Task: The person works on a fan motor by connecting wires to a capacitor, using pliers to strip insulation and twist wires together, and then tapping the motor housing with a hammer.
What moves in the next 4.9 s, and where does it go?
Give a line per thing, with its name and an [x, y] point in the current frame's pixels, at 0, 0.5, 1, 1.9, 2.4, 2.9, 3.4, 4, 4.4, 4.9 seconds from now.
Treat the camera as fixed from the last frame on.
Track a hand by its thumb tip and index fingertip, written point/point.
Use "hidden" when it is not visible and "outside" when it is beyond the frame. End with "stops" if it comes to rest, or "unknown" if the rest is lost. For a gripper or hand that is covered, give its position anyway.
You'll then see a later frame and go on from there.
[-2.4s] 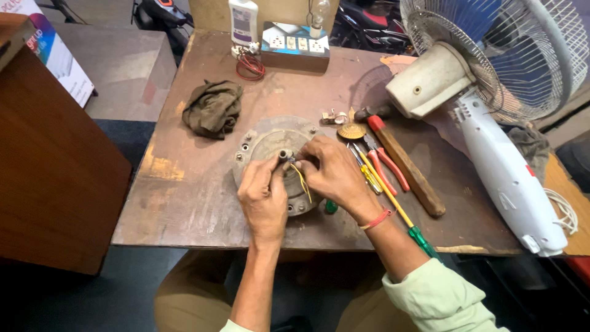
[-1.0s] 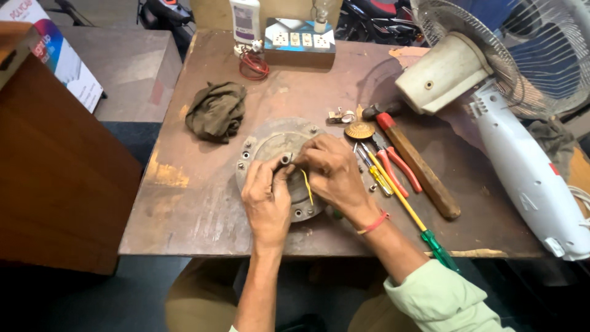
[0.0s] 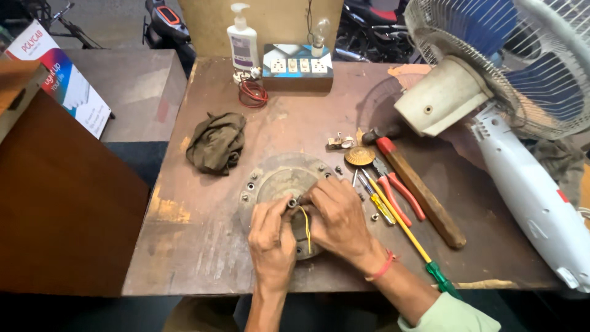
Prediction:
round grey fan motor with yellow wires: [289, 203] [292, 201] [285, 204] [285, 204] [286, 207] [286, 205] [287, 206] [279, 211] [278, 211] [282, 212]
right hand: [311, 208]/[309, 201] [311, 210]/[310, 203] [310, 210]/[300, 201] [307, 203]/[302, 195] [307, 204]/[304, 185] [307, 207]/[307, 195] [311, 196]/[303, 186] [310, 217]/[288, 205] [304, 211]/[291, 180] [324, 187]/[305, 184]

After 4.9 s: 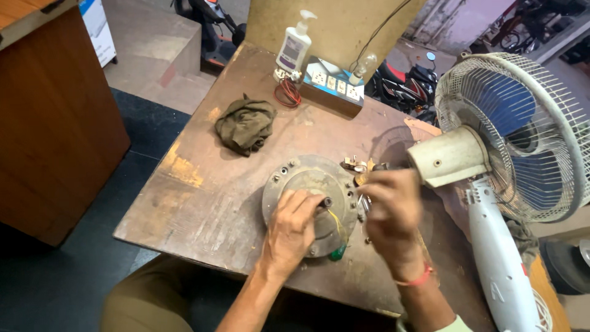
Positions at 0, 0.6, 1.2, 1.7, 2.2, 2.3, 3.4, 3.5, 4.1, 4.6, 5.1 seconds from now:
round grey fan motor with yellow wires: [311, 204] [308, 207] [326, 199] [332, 204] [324, 202] [322, 201] [320, 199] [319, 199] [313, 200] [315, 203] [316, 196]
red-handled pliers: [396, 222] [396, 222] [396, 222] [396, 222] [396, 222] [396, 222] [386, 214] [386, 215] [441, 258] [375, 291] [368, 259]
left hand: [309, 211]/[323, 195] [302, 214]/[315, 197] [316, 206]/[319, 192] [322, 205]/[327, 194] [318, 208]/[331, 193] [318, 208]/[331, 192] [318, 207]/[331, 188] [316, 207]/[331, 189] [308, 207]/[316, 174] [315, 206]/[316, 187] [310, 178]/[308, 171]
right hand: [365, 194]/[358, 184] [335, 217]/[332, 206] [344, 205]/[354, 196] [341, 210]/[329, 201] [387, 215]/[390, 209] [404, 220]/[404, 211] [386, 220]/[397, 224] [383, 223]/[391, 219] [464, 258]/[439, 243] [381, 315]/[379, 290] [372, 282]/[374, 261]

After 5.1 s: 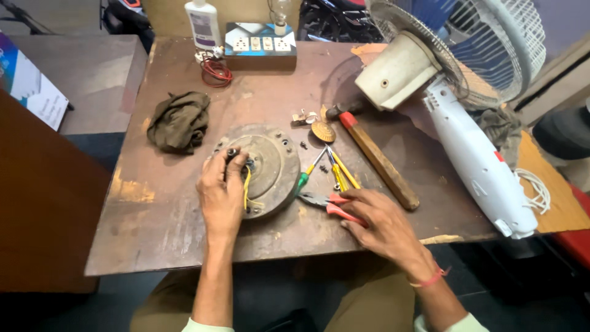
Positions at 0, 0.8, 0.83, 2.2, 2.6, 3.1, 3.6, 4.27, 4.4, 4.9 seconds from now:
wooden-handled hammer with red band: [375, 155] [375, 155] [375, 155] [375, 155] [375, 155] [375, 155] [375, 155] [367, 145] stops
left hand: [239, 156]/[237, 150] [241, 155]/[239, 125] [240, 160]/[237, 126] [246, 144]/[240, 138] [244, 139]/[244, 142] [244, 137]/[238, 123] [259, 154]/[240, 131] [247, 150]/[241, 136] [244, 147]/[231, 130] [234, 144]/[228, 132]
right hand: [346, 225]/[340, 206] [332, 222]/[333, 206] [332, 223]/[333, 207] [329, 222]/[330, 208] [329, 220]/[331, 207] [330, 223]/[332, 207] [329, 221]/[332, 208] [377, 172]/[380, 158] [374, 163]/[378, 150] [372, 163]/[373, 151]

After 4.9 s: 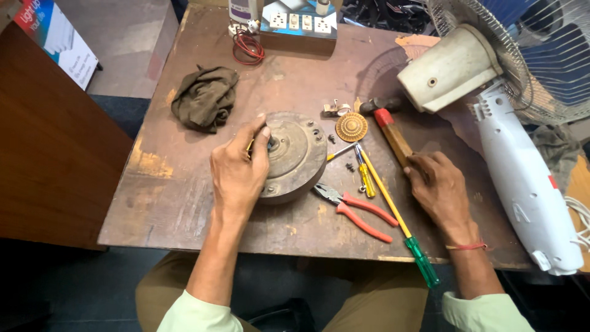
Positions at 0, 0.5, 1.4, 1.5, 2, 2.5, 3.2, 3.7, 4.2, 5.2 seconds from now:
round grey fan motor with yellow wires: [280, 156] [279, 155] [266, 145] [263, 145] [259, 148] [266, 154] [264, 166] [261, 161] [251, 162] [258, 183]
wooden-handled hammer with red band: [400, 148] [407, 143] [403, 147] [410, 145] [353, 157] [358, 162] [357, 180] [378, 178] [450, 196] [448, 212]
left hand: [265, 129]/[261, 116] [278, 147]/[270, 133] [274, 134]/[269, 120] [269, 133]/[267, 115] [264, 137]/[270, 126] [265, 142]/[270, 125] [261, 149]/[261, 134] [251, 145]/[250, 132] [216, 138]/[217, 134] [213, 157]/[215, 151]
right hand: [407, 169]/[410, 157] [405, 158]/[414, 134] [399, 201]/[413, 135] [390, 197]/[412, 128] [374, 207]/[383, 149] [371, 216]/[376, 144] [363, 220]/[363, 155] [384, 227]/[386, 169] [447, 219]/[450, 186] [304, 206]/[297, 155]

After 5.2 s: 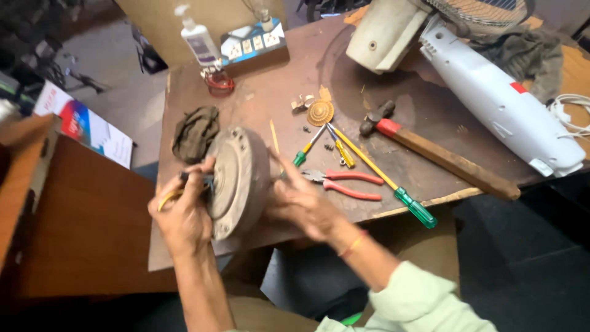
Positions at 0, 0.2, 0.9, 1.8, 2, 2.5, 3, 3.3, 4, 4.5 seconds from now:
round grey fan motor with yellow wires: [238, 183] [229, 192] [201, 206] [239, 178] [238, 178] [236, 182] [223, 189] [221, 195] [197, 202] [216, 179]
left hand: [196, 173]/[196, 168] [182, 192]/[191, 184] [169, 198]/[188, 184] [199, 161]/[209, 159] [201, 161]/[211, 163] [215, 164]/[219, 165] [178, 237]/[205, 189] [174, 241]/[166, 195] [138, 214]/[134, 183] [194, 158]/[171, 142]
right hand: [277, 188]/[269, 151] [261, 181]/[236, 153] [206, 266]/[244, 172] [256, 182]/[265, 156] [258, 176]/[257, 154] [280, 159]/[243, 166] [280, 170]/[230, 179] [274, 168]/[229, 179] [252, 187]/[229, 196] [253, 188]/[230, 188]

